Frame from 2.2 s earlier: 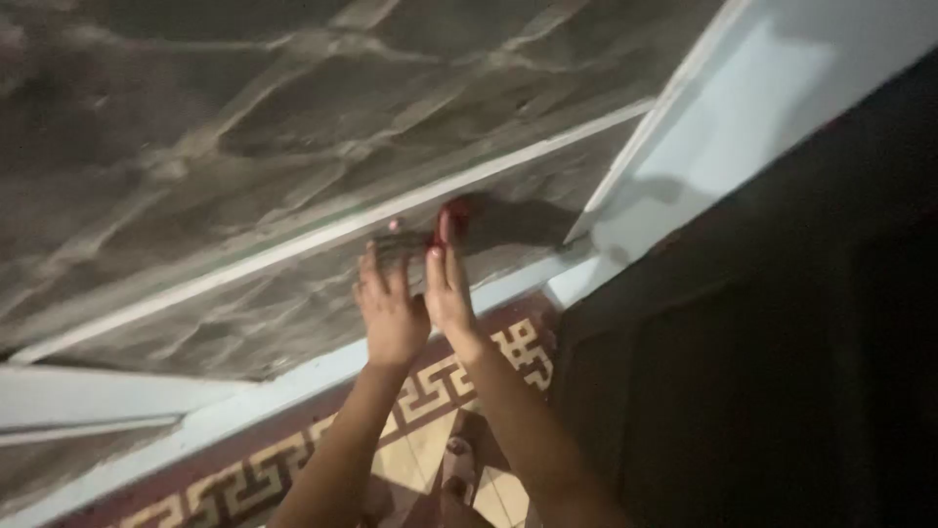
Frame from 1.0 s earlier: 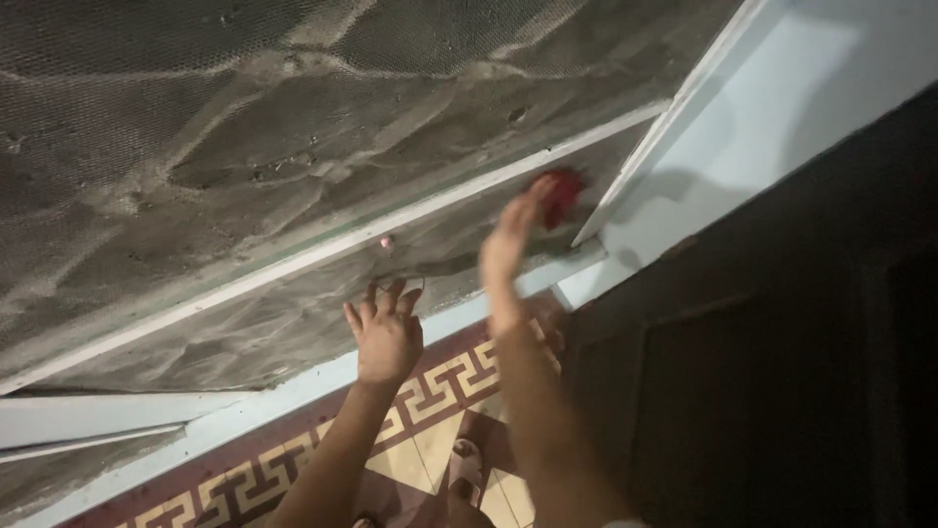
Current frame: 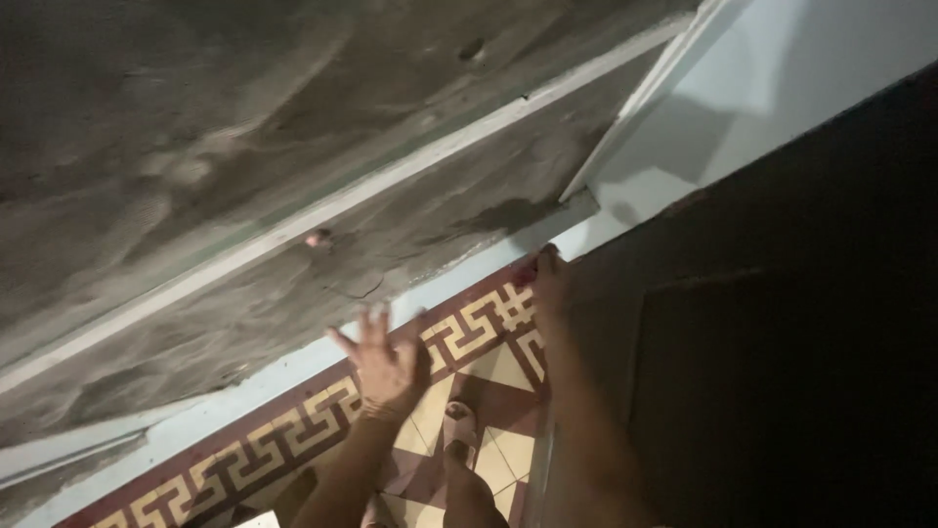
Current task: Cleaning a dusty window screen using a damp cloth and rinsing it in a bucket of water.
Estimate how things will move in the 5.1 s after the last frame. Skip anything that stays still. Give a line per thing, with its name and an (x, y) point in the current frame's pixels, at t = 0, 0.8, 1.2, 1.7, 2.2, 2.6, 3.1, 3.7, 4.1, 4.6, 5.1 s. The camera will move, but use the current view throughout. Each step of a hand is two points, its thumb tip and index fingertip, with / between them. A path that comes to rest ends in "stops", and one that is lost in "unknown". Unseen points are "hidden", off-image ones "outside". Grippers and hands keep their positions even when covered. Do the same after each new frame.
small dark red cloth: (532, 270) (565, 236) (587, 230) (510, 262) (402, 312) (265, 397) (245, 404) (281, 389) (223, 507) outside outside
left hand: (413, 317)/(415, 306) (485, 349)/(499, 328) (482, 367)/(490, 349) (427, 405)/(432, 387) (308, 469)/(313, 453) outside/(212, 516) outside outside outside outside outside
right hand: (537, 251)/(528, 254) (564, 240)/(563, 231) (587, 238)/(592, 232) (494, 287)/(499, 261) (356, 353)/(363, 327) (191, 448)/(192, 430) (170, 476)/(157, 473) (191, 460)/(196, 454) outside outside outside

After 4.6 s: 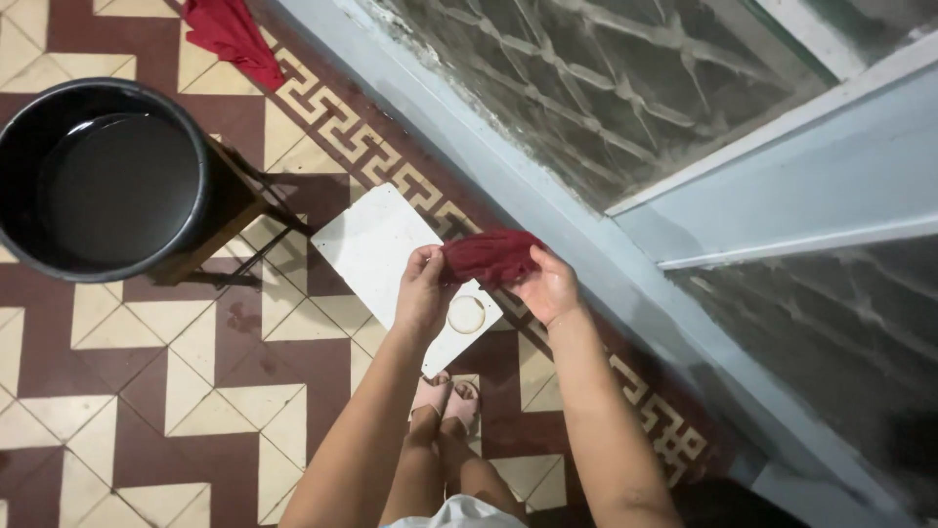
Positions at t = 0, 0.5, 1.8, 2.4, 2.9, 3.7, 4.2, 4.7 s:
small dark red cloth: (490, 257) (453, 271) (268, 224) (249, 200) (249, 200) (224, 186) (180, 220) (225, 205)
left hand: (437, 252)/(442, 252) (376, 262)/(387, 265) (106, 237)/(105, 223) (129, 224)/(99, 213) (156, 239)/(152, 221) (190, 215)/(198, 208) (186, 193)/(203, 201) (182, 180)/(188, 181)
right hand: (533, 245)/(508, 236) (483, 254)/(465, 243) (178, 200)/(168, 195) (195, 172)/(214, 155) (229, 215)/(234, 212) (195, 229)/(210, 197) (133, 192)/(138, 196) (237, 174)/(246, 187)

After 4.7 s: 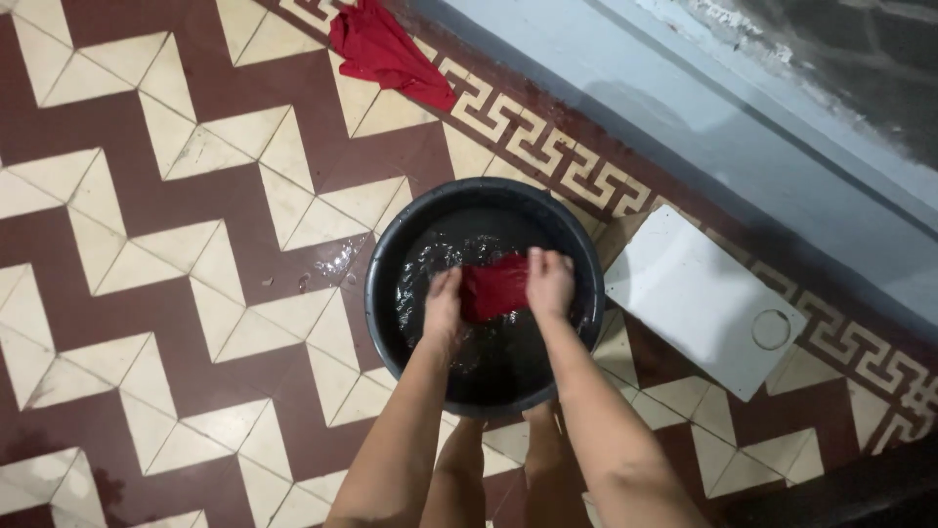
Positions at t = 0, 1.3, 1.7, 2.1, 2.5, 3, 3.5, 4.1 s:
small dark red cloth: (494, 287) (487, 317) (484, 288) (481, 309) (485, 293) (491, 270) (470, 287) (472, 299)
left hand: (457, 272)/(458, 268) (479, 274)/(494, 283) (460, 305)/(457, 276) (483, 292)/(466, 285) (485, 243)/(493, 256) (461, 255)/(466, 270) (440, 301)/(430, 284) (452, 264)/(475, 276)
right hand: (525, 251)/(533, 265) (497, 264)/(499, 264) (509, 287)/(514, 267) (500, 287)/(514, 282) (476, 270)/(478, 275) (521, 243)/(529, 256) (485, 303)/(496, 279) (486, 285)/(481, 286)

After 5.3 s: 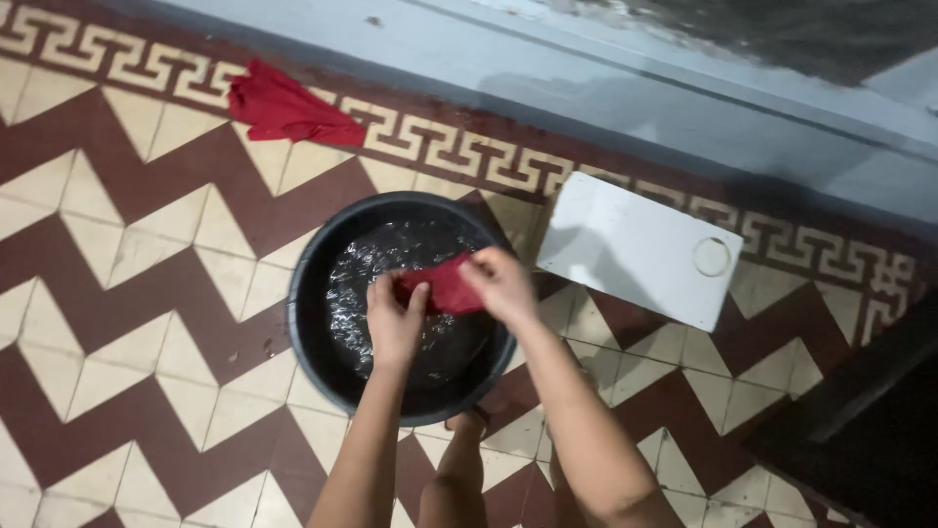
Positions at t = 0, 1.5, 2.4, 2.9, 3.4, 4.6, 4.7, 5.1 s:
small dark red cloth: (444, 286) (722, 221) (685, 233) (643, 217) hidden (436, 279) stops
left hand: (422, 287)/(404, 273) (553, 238)/(529, 215) (536, 227)/(522, 223) (554, 230)/(530, 220) (587, 228)/(573, 207) (418, 276)/(423, 275) (409, 262)/(432, 263) (413, 257)/(433, 277)
right hand: (467, 266)/(470, 264) (706, 224)/(729, 220) (693, 239)/(683, 225) (618, 229)/(641, 214) (568, 238)/(553, 222) (436, 287)/(447, 266) (424, 291)/(429, 280) (421, 274)/(434, 287)

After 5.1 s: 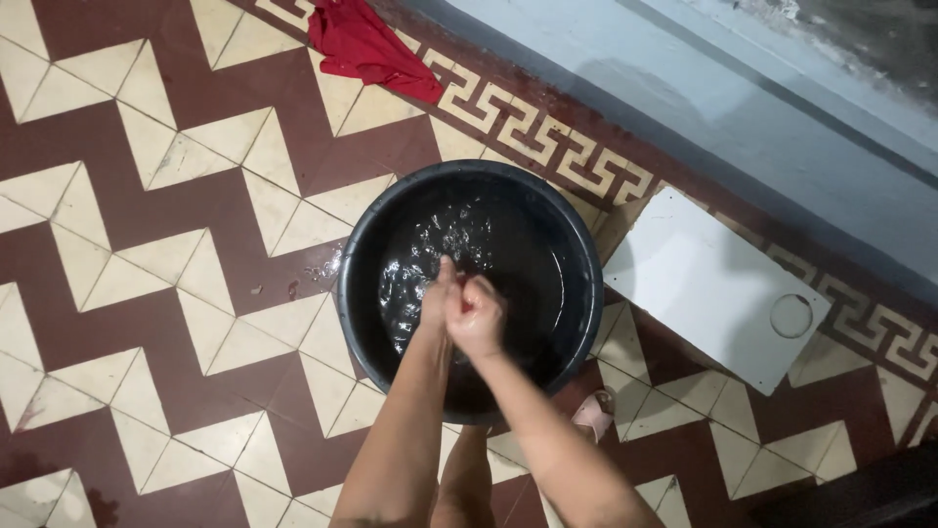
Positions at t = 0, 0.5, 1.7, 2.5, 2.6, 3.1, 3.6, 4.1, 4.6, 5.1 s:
small dark red cloth: (462, 290) (462, 292) (466, 278) (458, 300) (456, 293) (434, 268) (489, 264) (542, 261) (594, 257) (639, 270)
left hand: (443, 257)/(461, 283) (444, 309)/(451, 279) (437, 285)/(427, 272) (445, 285)/(455, 281) (432, 275)/(463, 286) (450, 288)/(451, 254) (471, 287)/(469, 258) (453, 285)/(460, 237) (562, 275)/(557, 263) (627, 223)/(632, 227)
right hand: (452, 286)/(464, 305) (479, 292)/(478, 271) (492, 267)/(503, 250) (456, 315)/(460, 305) (454, 299)/(453, 292) (475, 294)/(449, 276) (456, 263)/(457, 259) (462, 287)/(465, 270) (621, 232)/(625, 229) (659, 286)/(668, 267)

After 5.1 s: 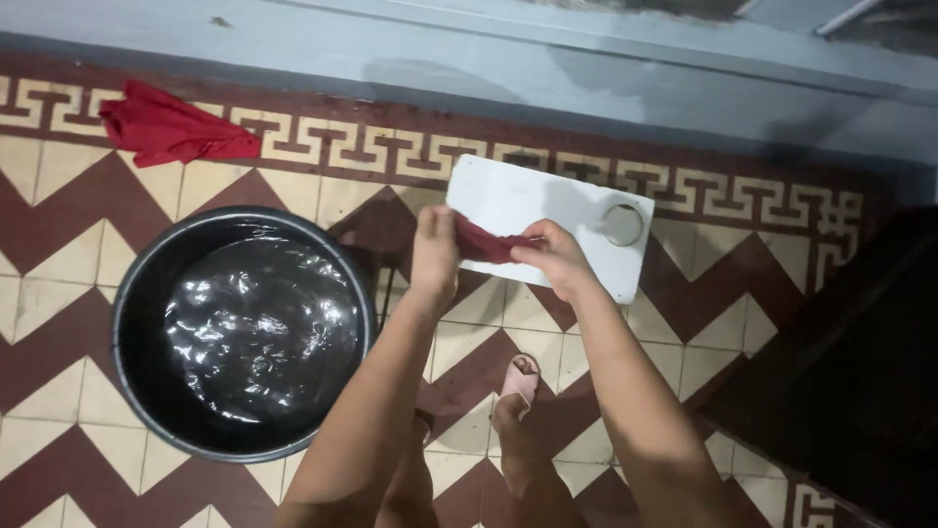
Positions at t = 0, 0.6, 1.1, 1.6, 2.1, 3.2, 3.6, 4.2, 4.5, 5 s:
small dark red cloth: (491, 245) (541, 236) (549, 212) (563, 187) (546, 164) (520, 238) (654, 303) (632, 249) (610, 245) (511, 259)
left hand: (447, 211)/(457, 212) (518, 236)/(516, 229) (521, 273)/(515, 242) (480, 264)/(469, 229) (479, 263)/(463, 234) (484, 260)/(474, 246) (529, 290)/(522, 275) (601, 226)/(601, 220) (524, 189)/(518, 186) (510, 188)/(512, 183)
right hand: (517, 252)/(519, 232) (558, 233)/(561, 231) (562, 244)/(558, 225) (531, 200)/(555, 174) (532, 184)/(536, 159) (522, 260)/(513, 235) (656, 308)/(658, 286) (667, 249)/(638, 231) (686, 249)/(662, 231) (577, 246)/(557, 221)

